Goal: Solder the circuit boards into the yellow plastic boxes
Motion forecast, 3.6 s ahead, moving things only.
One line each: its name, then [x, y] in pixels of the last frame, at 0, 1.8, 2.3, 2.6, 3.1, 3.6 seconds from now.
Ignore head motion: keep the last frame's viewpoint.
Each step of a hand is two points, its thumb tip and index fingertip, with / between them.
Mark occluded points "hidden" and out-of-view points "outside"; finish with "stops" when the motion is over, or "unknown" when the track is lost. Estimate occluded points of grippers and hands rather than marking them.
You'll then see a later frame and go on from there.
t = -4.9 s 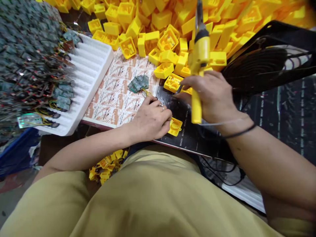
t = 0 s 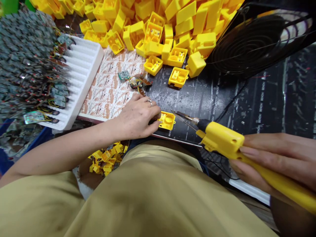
yellow soldering gun: hidden hidden hidden hidden [185, 56] [212, 90]
yellow plastic box: [158, 116] [158, 116] [158, 116] [158, 116] [158, 116] [137, 108]
yellow plastic box: [178, 77] [178, 77] [178, 77] [178, 77] [175, 80] [189, 113]
left hand: [158, 119]/[153, 119] [159, 114]/[155, 116] [159, 113]/[155, 116] [160, 114]/[155, 115] [141, 92]/[145, 92] [163, 133]/[172, 116]

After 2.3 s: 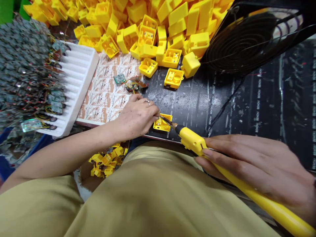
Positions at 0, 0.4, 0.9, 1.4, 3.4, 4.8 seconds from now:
yellow soldering gun: hidden hidden [179, 58] [207, 91] [191, 94] hidden
yellow plastic box: [174, 78] [174, 78] [169, 82] [184, 114] [167, 117] [163, 119]
left hand: [156, 116]/[153, 118] [157, 116]/[152, 118] [135, 96]/[140, 96] [161, 135]/[169, 118] [127, 111]/[126, 116] [156, 114]/[155, 115]

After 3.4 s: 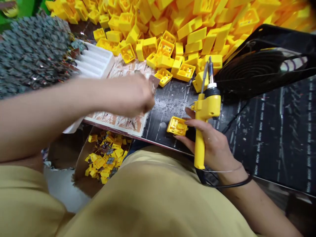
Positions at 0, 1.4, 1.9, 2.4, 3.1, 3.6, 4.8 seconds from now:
yellow soldering gun: [206, 109] hidden [208, 151] [222, 143] [250, 129] [211, 158] hidden
left hand: [139, 115]/[138, 121] [167, 122]/[164, 123] [167, 121]/[164, 122] [166, 120]/[163, 122] [164, 123]/[162, 124] [162, 125]/[159, 127] [161, 125]/[159, 127]

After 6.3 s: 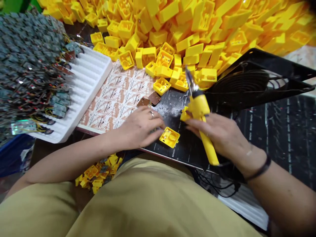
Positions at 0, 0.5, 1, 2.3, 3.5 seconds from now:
yellow soldering gun: [198, 109] [210, 101] [186, 97] hidden [219, 157]
yellow plastic box: [187, 115] [186, 119] [176, 117] [175, 128] [175, 128]
small wired circuit board: [144, 103] [137, 115] [130, 128] hidden hidden
right hand: [193, 125]/[188, 120] [188, 127]/[188, 118] [173, 123]/[173, 112] unknown

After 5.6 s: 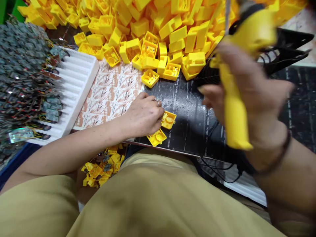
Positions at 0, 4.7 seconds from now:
yellow soldering gun: [242, 46] [221, 145]
left hand: [158, 119]/[154, 120] [162, 118]/[160, 123]
right hand: [193, 79]/[192, 67] [224, 153]/[226, 146]

